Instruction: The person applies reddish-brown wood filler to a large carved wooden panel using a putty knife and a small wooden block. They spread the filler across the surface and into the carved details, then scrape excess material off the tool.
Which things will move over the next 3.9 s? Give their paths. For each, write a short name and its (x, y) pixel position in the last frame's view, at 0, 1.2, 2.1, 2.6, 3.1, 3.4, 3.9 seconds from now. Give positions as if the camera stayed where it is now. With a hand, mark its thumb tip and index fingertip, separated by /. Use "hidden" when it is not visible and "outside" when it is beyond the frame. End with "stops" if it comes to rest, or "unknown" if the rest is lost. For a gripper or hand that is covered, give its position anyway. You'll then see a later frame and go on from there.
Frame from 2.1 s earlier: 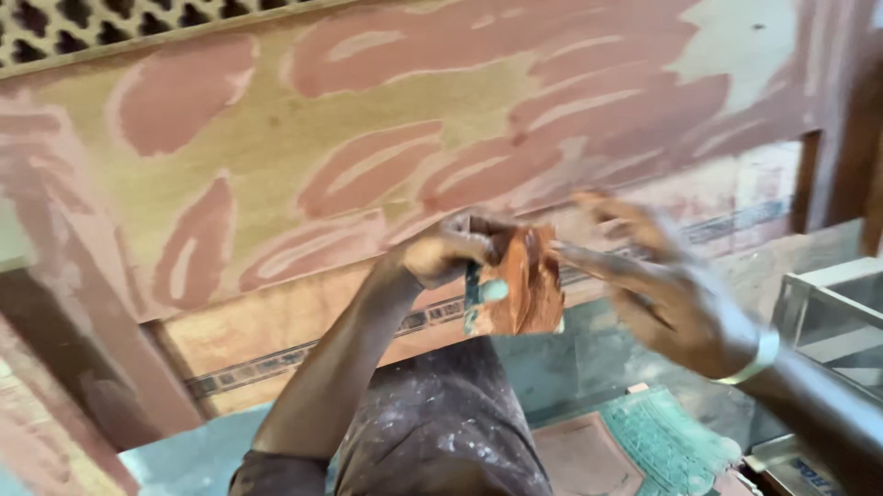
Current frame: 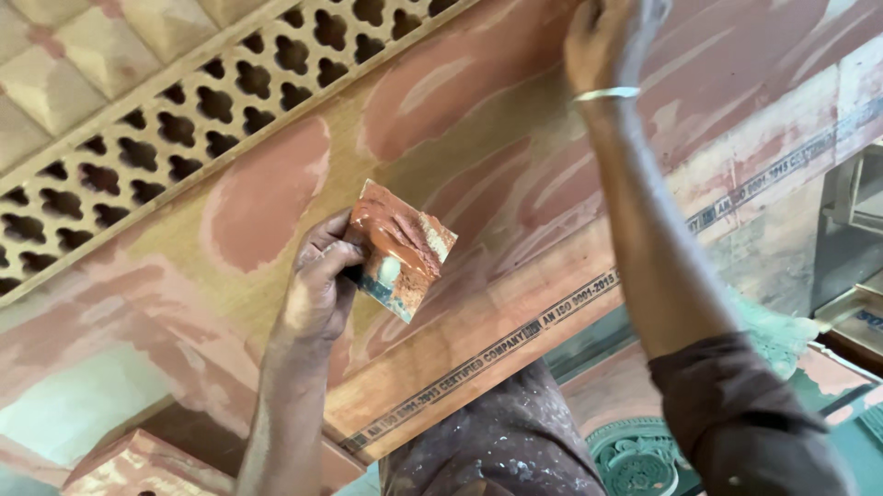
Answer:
small metal putty scraper: (397, 251) (501, 386) (358, 342) (299, 357) (283, 365) (259, 374) (300, 459)
left hand: (355, 253)/(377, 210) (469, 375)/(508, 332) (323, 354)/(334, 309) (263, 367)/(280, 322) (240, 376)/(260, 331) (222, 388)/(240, 344) (265, 450)/(300, 412)

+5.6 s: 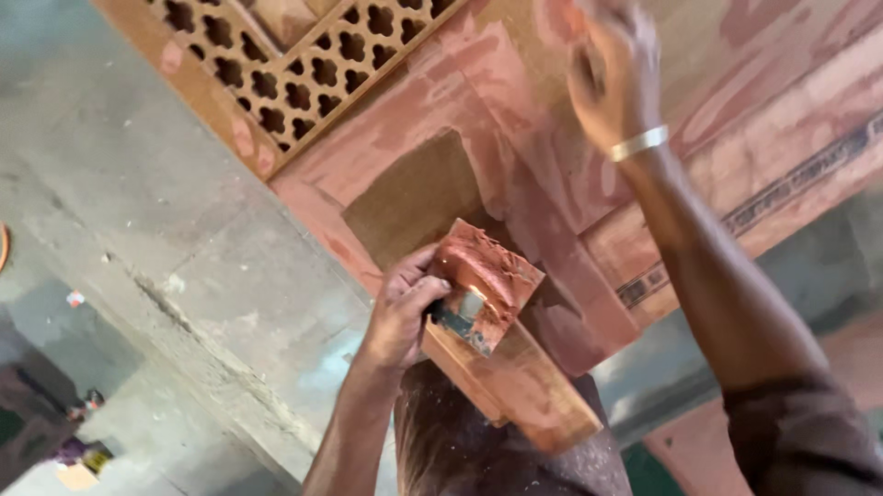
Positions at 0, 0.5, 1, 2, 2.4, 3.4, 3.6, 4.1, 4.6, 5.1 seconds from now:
small metal putty scraper: (483, 287) (399, 259) (380, 257) (385, 366) (305, 250) (275, 218) (263, 230) (250, 241) (220, 262) (219, 281)
left hand: (444, 282)/(464, 254) (361, 247)/(389, 220) (345, 247)/(375, 220) (359, 338)/(388, 323) (270, 240)/(297, 215) (238, 203)/(277, 185) (230, 214)/(270, 194) (215, 227)/(254, 207) (182, 253)/(217, 232) (183, 275)/(219, 250)
right hand: (575, 65)/(574, 57) (511, 5)/outside unknown

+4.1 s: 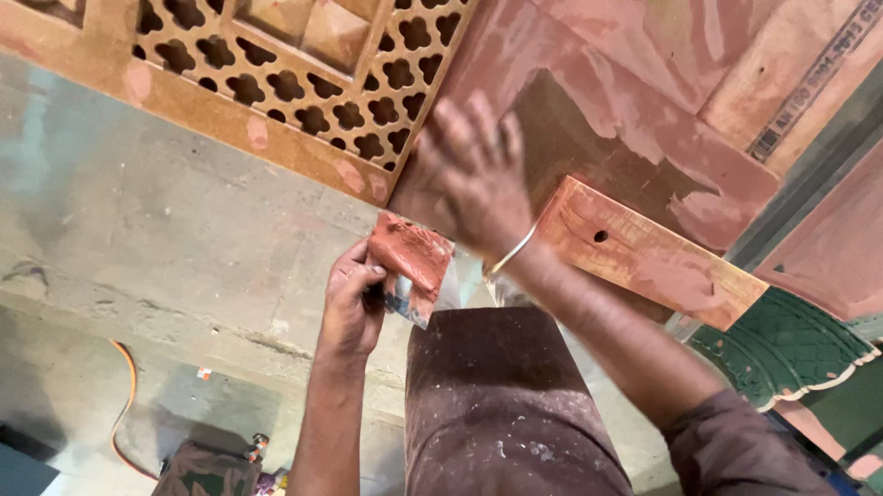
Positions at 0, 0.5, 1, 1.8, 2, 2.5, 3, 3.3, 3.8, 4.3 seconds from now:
small metal putty scraper: (410, 267) (389, 297) (393, 312) (385, 323) (382, 319) (489, 397) outside outside outside outside
left hand: (380, 270)/(395, 236) (358, 304)/(370, 272) (365, 321)/(376, 286) (355, 332)/(365, 297) (355, 331)/(364, 294) (444, 387)/(471, 350) outside outside outside outside
right hand: (452, 176)/(418, 131) (438, 194)/(417, 146) (492, 103)/(479, 37) (421, 243)/(395, 204) (449, 209)/(422, 168) (555, 374)/(480, 402) outside outside outside outside

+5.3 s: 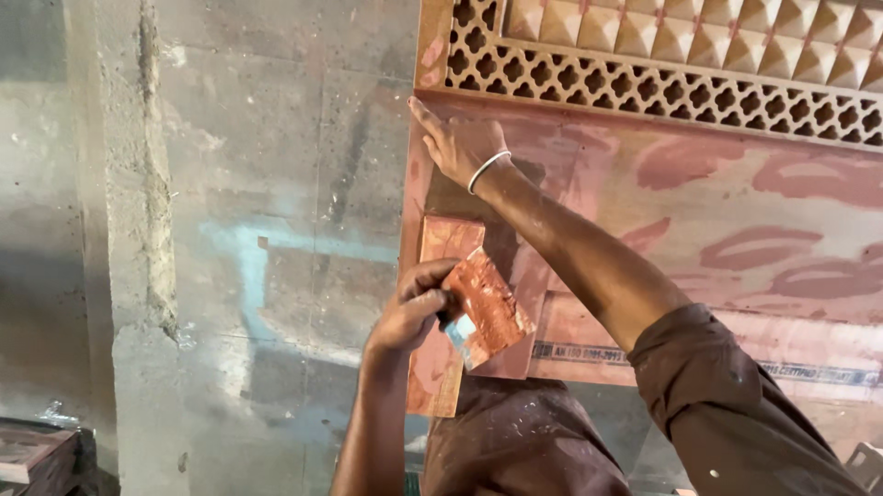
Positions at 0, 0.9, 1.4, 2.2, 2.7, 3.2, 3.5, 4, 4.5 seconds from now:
small metal putty scraper: (483, 309) (717, 332) outside outside outside outside outside outside outside
left hand: (441, 295)/(465, 265) (686, 325)/(698, 296) (873, 358)/outside outside outside outside outside outside outside
right hand: (429, 138)/(412, 94) (726, 180)/(724, 134) (881, 192)/outside outside outside outside outside outside outside

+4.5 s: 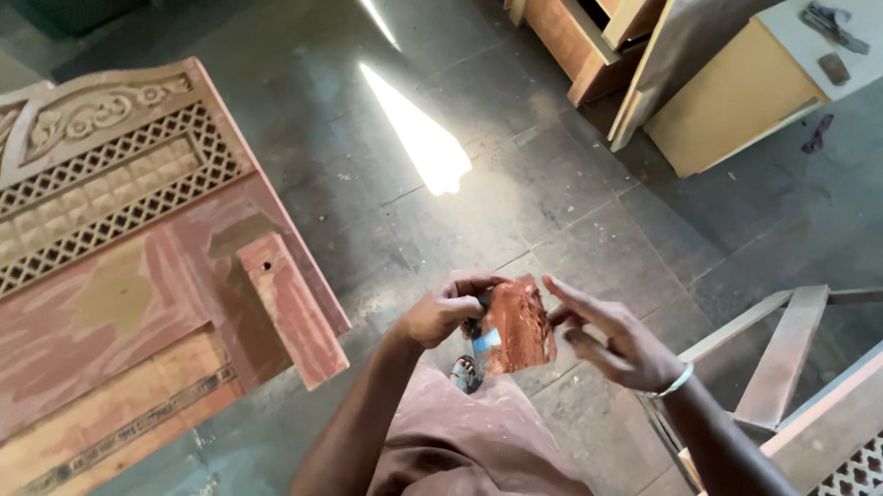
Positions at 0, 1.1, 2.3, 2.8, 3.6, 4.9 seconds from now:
small metal putty scraper: (513, 327) (428, 99) outside outside outside outside
left hand: (475, 314)/(511, 287) (404, 83)/(431, 78) outside outside outside outside
right hand: (570, 335)/(545, 275) (449, 78)/(423, 39) outside outside outside outside

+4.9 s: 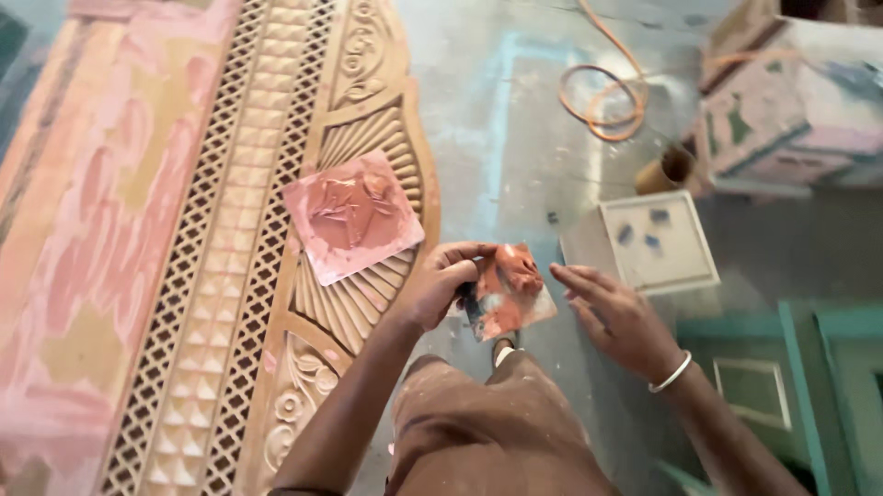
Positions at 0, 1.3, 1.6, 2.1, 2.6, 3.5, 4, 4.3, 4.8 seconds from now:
small metal putty scraper: (506, 292) (425, 207) (435, 206) (430, 151) (445, 180) (371, 450) outside outside outside
square board with reddish filler: (353, 216) (354, 208) (361, 217) (392, 187) (402, 207) (353, 490) outside outside outside
left hand: (478, 273)/(505, 257) (347, 255)/(310, 254) (331, 241)/(320, 246) (389, 222)/(388, 219) (415, 244)/(410, 238) outside/(390, 484) outside outside outside
right hand: (582, 312)/(556, 263) (424, 204)/(424, 207) (430, 199)/(432, 204) (446, 149)/(440, 148) (471, 173)/(460, 174) (380, 443)/(370, 443) outside outside outside

